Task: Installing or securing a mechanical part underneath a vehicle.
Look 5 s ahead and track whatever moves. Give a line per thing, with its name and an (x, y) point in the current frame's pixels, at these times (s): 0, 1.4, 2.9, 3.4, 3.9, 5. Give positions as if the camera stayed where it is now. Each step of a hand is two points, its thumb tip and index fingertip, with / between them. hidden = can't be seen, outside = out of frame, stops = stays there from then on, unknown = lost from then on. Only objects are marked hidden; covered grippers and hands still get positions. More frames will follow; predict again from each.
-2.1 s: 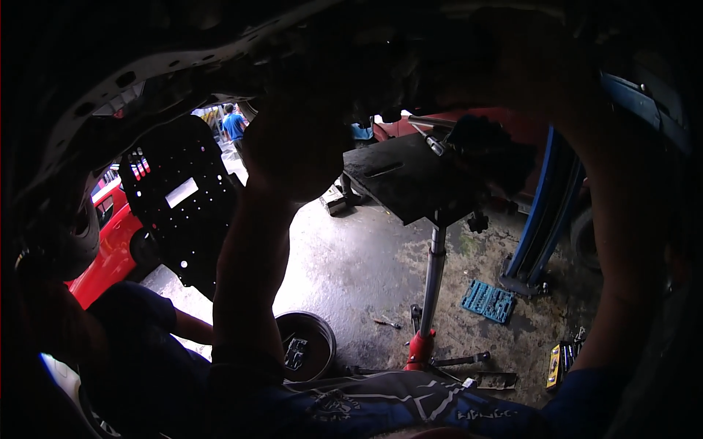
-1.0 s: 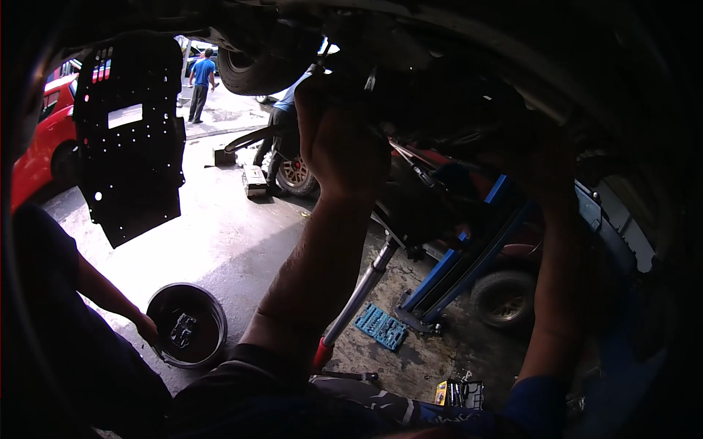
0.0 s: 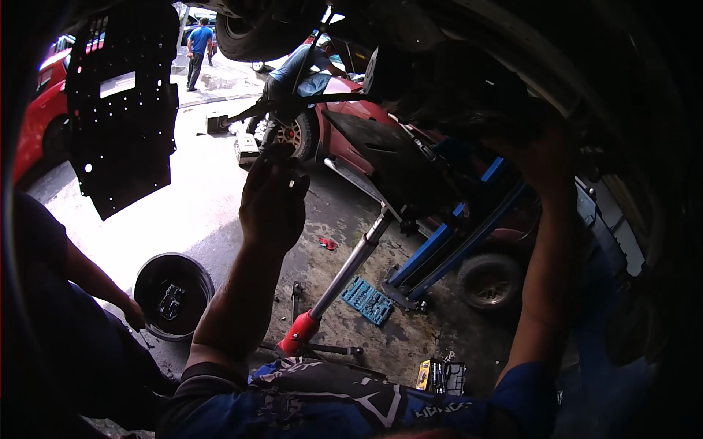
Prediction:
black suspension control arm: (448, 88) (444, 100) (442, 127) (446, 133) (435, 143) (449, 137)
left hand: (298, 176)/(297, 152) (358, 134)/(362, 125) (348, 170)/(360, 155) (360, 176)/(363, 158) (355, 166)/(334, 131) (354, 169)/(356, 160)
right hand: (486, 136)/(513, 112) (477, 148)/(506, 116) (476, 166)/(506, 125) (477, 177)/(512, 126) (463, 168)/(495, 123) (480, 172)/(512, 129)

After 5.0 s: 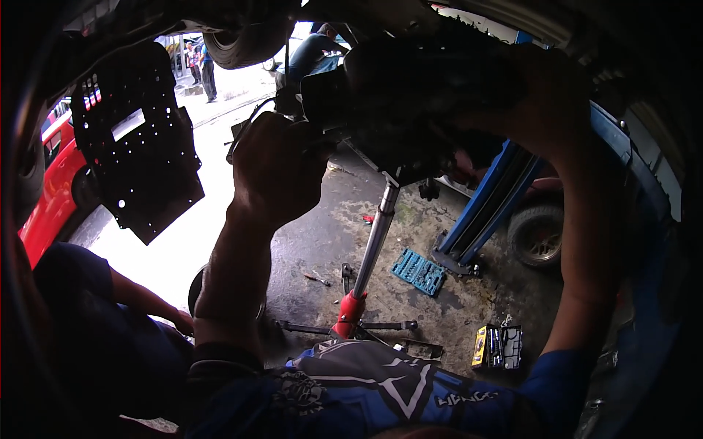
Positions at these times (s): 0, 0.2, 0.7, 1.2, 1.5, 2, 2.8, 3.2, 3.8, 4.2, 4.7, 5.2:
black suspension control arm: (412, 82) (410, 83) (401, 90) (421, 100) (413, 102) (438, 131) (435, 141) (441, 146) (385, 151) (391, 148) (385, 139) (391, 134)
left hand: (321, 143)/(315, 134) (321, 152)/(317, 145) (294, 151)/(301, 148) (271, 148)/(274, 112) (329, 139)/(317, 92) (332, 143)/(340, 109) (345, 151)/(333, 94) (351, 200)/(358, 160) (351, 191)/(341, 168) (365, 184)/(351, 159) (370, 187)/(362, 165) (303, 187)/(300, 182)
right hand: (466, 114)/(491, 55) (467, 117)/(483, 47) (465, 123)/(487, 52) (467, 126)/(493, 64) (467, 128)/(497, 56) (466, 143)/(538, 108) (354, 190)/(350, 181) (346, 200)/(348, 186) (328, 202)/(314, 189) (334, 192)/(320, 180) (335, 184)/(319, 178) (333, 181)/(323, 174)

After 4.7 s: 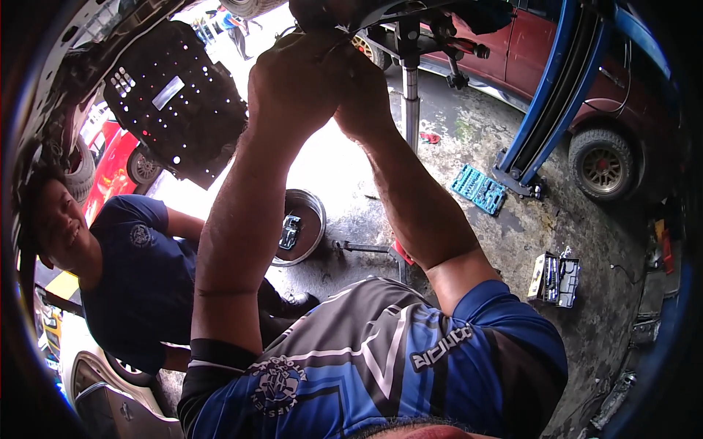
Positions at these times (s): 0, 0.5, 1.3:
black suspension control arm: (357, 11) (369, 9) outside
left hand: (345, 47)/(339, 35) (302, 72)/(303, 71) (325, 60)/(333, 70)
right hand: (325, 60)/(312, 59) (321, 56)/(316, 56) (338, 51)/(340, 51)

